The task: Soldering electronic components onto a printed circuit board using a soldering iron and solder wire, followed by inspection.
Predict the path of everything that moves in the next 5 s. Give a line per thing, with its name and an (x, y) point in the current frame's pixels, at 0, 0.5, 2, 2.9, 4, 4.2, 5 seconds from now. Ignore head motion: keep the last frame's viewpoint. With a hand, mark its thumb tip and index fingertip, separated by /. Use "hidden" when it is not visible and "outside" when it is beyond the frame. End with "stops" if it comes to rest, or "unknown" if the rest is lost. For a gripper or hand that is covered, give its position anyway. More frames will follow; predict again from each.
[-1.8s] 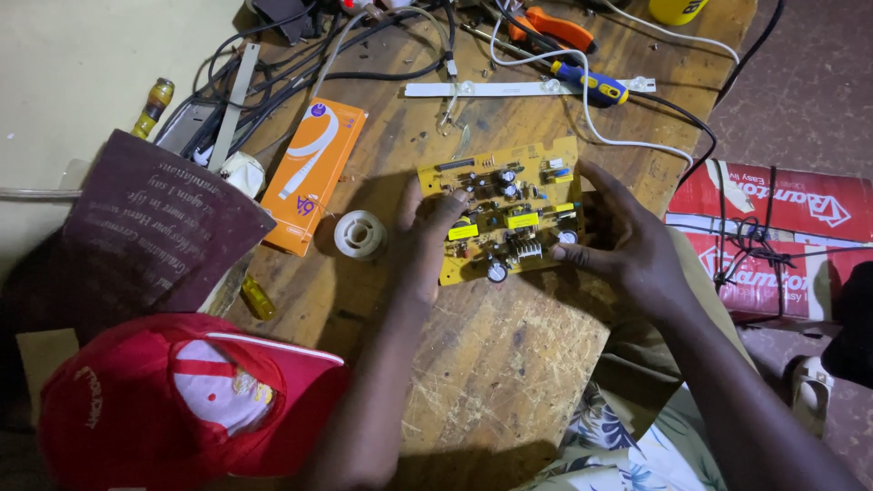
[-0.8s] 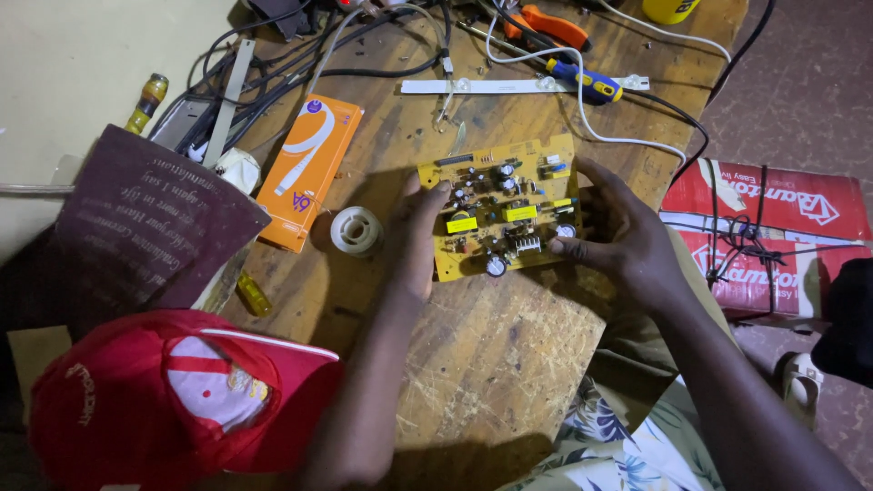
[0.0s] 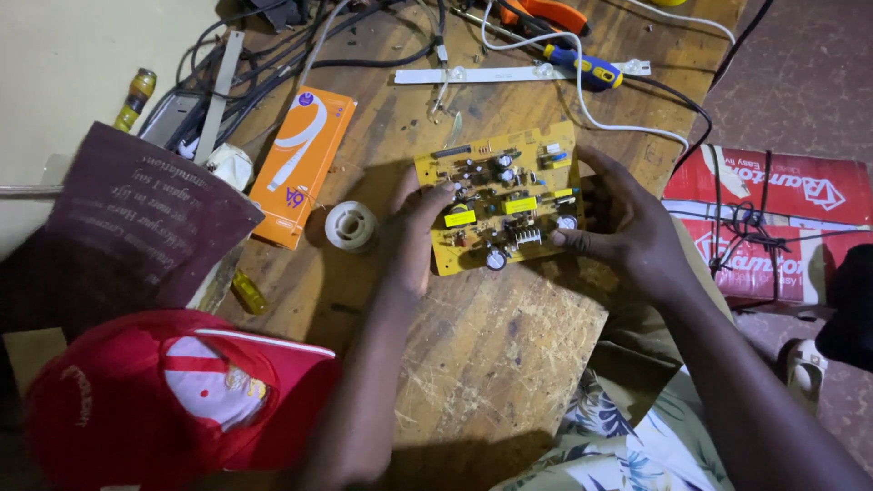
left hand: (454, 183)/(449, 163) (450, 189)/(451, 171) (461, 204)/(440, 146) (460, 197)/(454, 169) (451, 187)/(449, 179) (453, 185)/(452, 173) (456, 187)/(452, 167)

